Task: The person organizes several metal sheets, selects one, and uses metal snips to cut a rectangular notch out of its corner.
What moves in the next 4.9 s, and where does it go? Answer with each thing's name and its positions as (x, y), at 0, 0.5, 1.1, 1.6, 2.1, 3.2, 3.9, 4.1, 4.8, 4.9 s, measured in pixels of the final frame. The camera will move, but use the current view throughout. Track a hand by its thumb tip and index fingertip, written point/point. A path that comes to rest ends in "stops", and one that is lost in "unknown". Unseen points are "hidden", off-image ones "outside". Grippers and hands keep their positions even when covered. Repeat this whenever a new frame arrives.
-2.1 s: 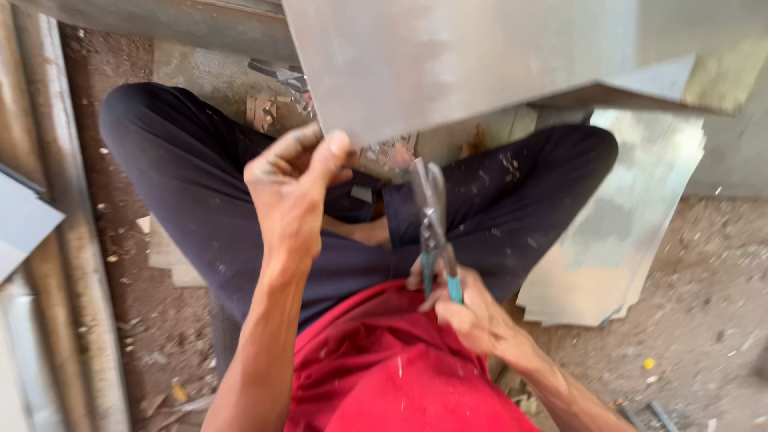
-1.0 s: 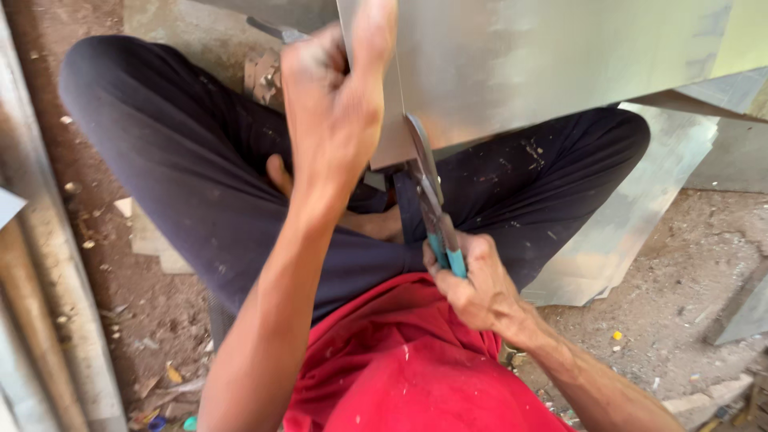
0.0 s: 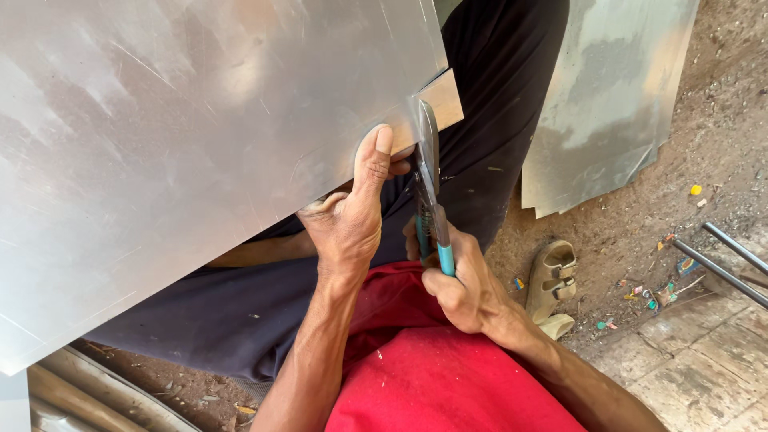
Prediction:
metal snips with teal handles: (430, 192) (435, 192) (357, 231) (268, 242) (281, 237) (392, 180) (435, 197) (373, 199) (259, 265) (236, 249)
large smooth metal sheet: (192, 138) (137, 154) (178, 117) (142, 114) (152, 125) (151, 142) (68, 170) (36, 199) (71, 131) (67, 131)
left hand: (382, 142)/(379, 130) (355, 132)/(338, 120) (120, 262)/(123, 248) (141, 232)/(143, 219) (110, 211)/(146, 227) (336, 126)/(335, 111) (315, 138)/(272, 124) (215, 225)/(193, 208) (76, 262)/(81, 245) (81, 255)/(84, 240)
right hand: (433, 277)/(414, 242) (463, 246)/(461, 236) (377, 298)/(376, 283) (294, 327)/(274, 280) (304, 300)/(306, 294) (393, 270)/(373, 227) (421, 254)/(416, 242) (398, 252)/(396, 246) (292, 345)/(271, 304) (272, 341)/(254, 292)

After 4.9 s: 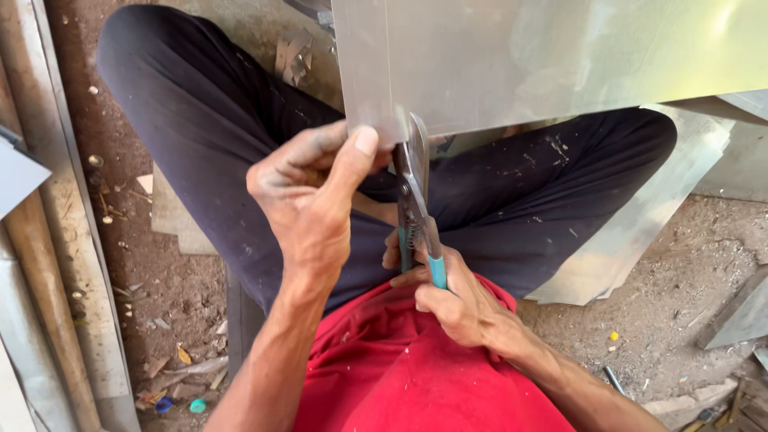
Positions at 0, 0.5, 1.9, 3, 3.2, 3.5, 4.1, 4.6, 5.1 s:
metal snips with teal handles: (416, 204) (415, 194) (521, 216) (427, 226) (416, 208) (421, 200) (463, 233) (522, 206) (514, 200)
large smooth metal sheet: (534, 58) (512, 48) (440, 80) (497, 73) (517, 64) (512, 63) (441, 51) (430, 68) (417, 71)
left hand: (365, 138)/(366, 125) (364, 132)/(364, 121) (546, 170)/(538, 157) (366, 146)/(362, 138) (376, 141)/(373, 134) (382, 138)/(378, 129) (400, 92)/(387, 145) (546, 145)/(537, 137) (538, 151)/(528, 141)
right hand: (428, 302)/(394, 248) (425, 270)/(417, 258) (503, 276)/(495, 271) (444, 311)/(412, 267) (425, 297)/(396, 248) (428, 280)/(411, 254) (476, 295)/(451, 267) (502, 279)/(485, 230) (490, 262)/(482, 252)

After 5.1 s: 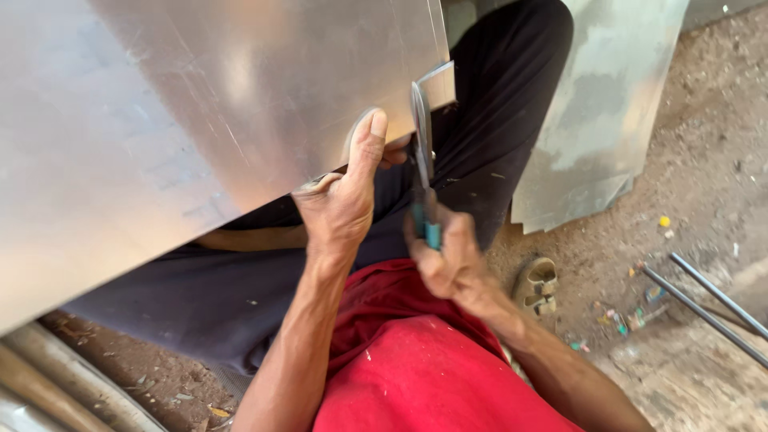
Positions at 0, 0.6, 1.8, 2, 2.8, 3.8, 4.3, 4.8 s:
metal snips with teal handles: (424, 168) (397, 206) (518, 243) (523, 210) (314, 211) (337, 202) (411, 186) (407, 171)
large smooth metal sheet: (198, 120) (110, 116) (595, 105) stops
large mottled metal sheet: hidden hidden outside outside (234, 43) (249, 59) (173, 132) (180, 130)
left hand: (376, 125)/(375, 113) (234, 181)/(211, 159) outside outside (181, 187)/(186, 172) (103, 108)/(168, 154) (355, 128)/(352, 116) (358, 123)/(356, 111)
right hand: (418, 245)/(413, 235) (427, 273)/(423, 268) (495, 288)/(485, 272) (494, 269)/(483, 258) (351, 297)/(322, 257) (367, 265)/(363, 257) (416, 276)/(388, 232) (413, 254)/(400, 234)

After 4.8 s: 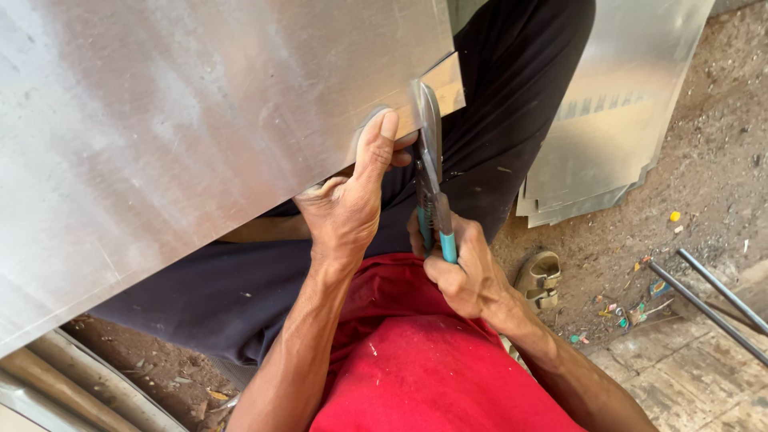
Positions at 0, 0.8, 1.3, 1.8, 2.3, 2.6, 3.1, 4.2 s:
metal snips with teal handles: (432, 174) (404, 192) (316, 220) (321, 205) (370, 214) (424, 191) (410, 162) (413, 177)
large mottled metal sheet: (198, 126) (116, 142) (240, 58) (227, 62) (219, 89) (167, 111) (175, 107) (61, 162)
left hand: (388, 124)/(385, 110) (197, 203)/(193, 170) (184, 204)/(193, 188) (186, 200)/(192, 183) (148, 142)/(206, 185) (338, 112)/(336, 104) (363, 99)/(359, 89) outside
right hand: (435, 262)/(421, 239) (429, 250)/(427, 243) (351, 309)/(325, 266) (350, 278)/(339, 254) (405, 273)/(389, 254) (420, 279)/(396, 232) (406, 249)/(393, 218) (432, 244)/(428, 239)

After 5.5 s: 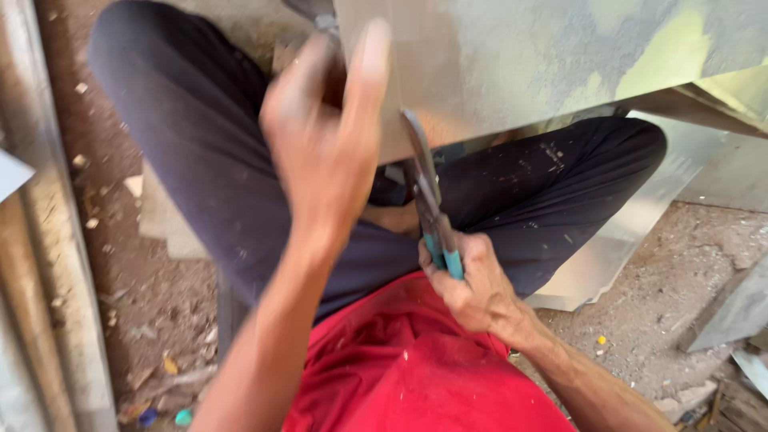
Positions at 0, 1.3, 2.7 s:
metal snips with teal handles: (430, 198) (506, 208) (410, 202)
large mottled metal sheet: (528, 58) (438, 88) (492, 49)
left hand: (372, 60)/(363, 103) (534, 159)/(526, 148) (357, 135)/(357, 126)
right hand: (438, 268)/(431, 259) (489, 265)/(489, 259) (416, 292)/(390, 238)

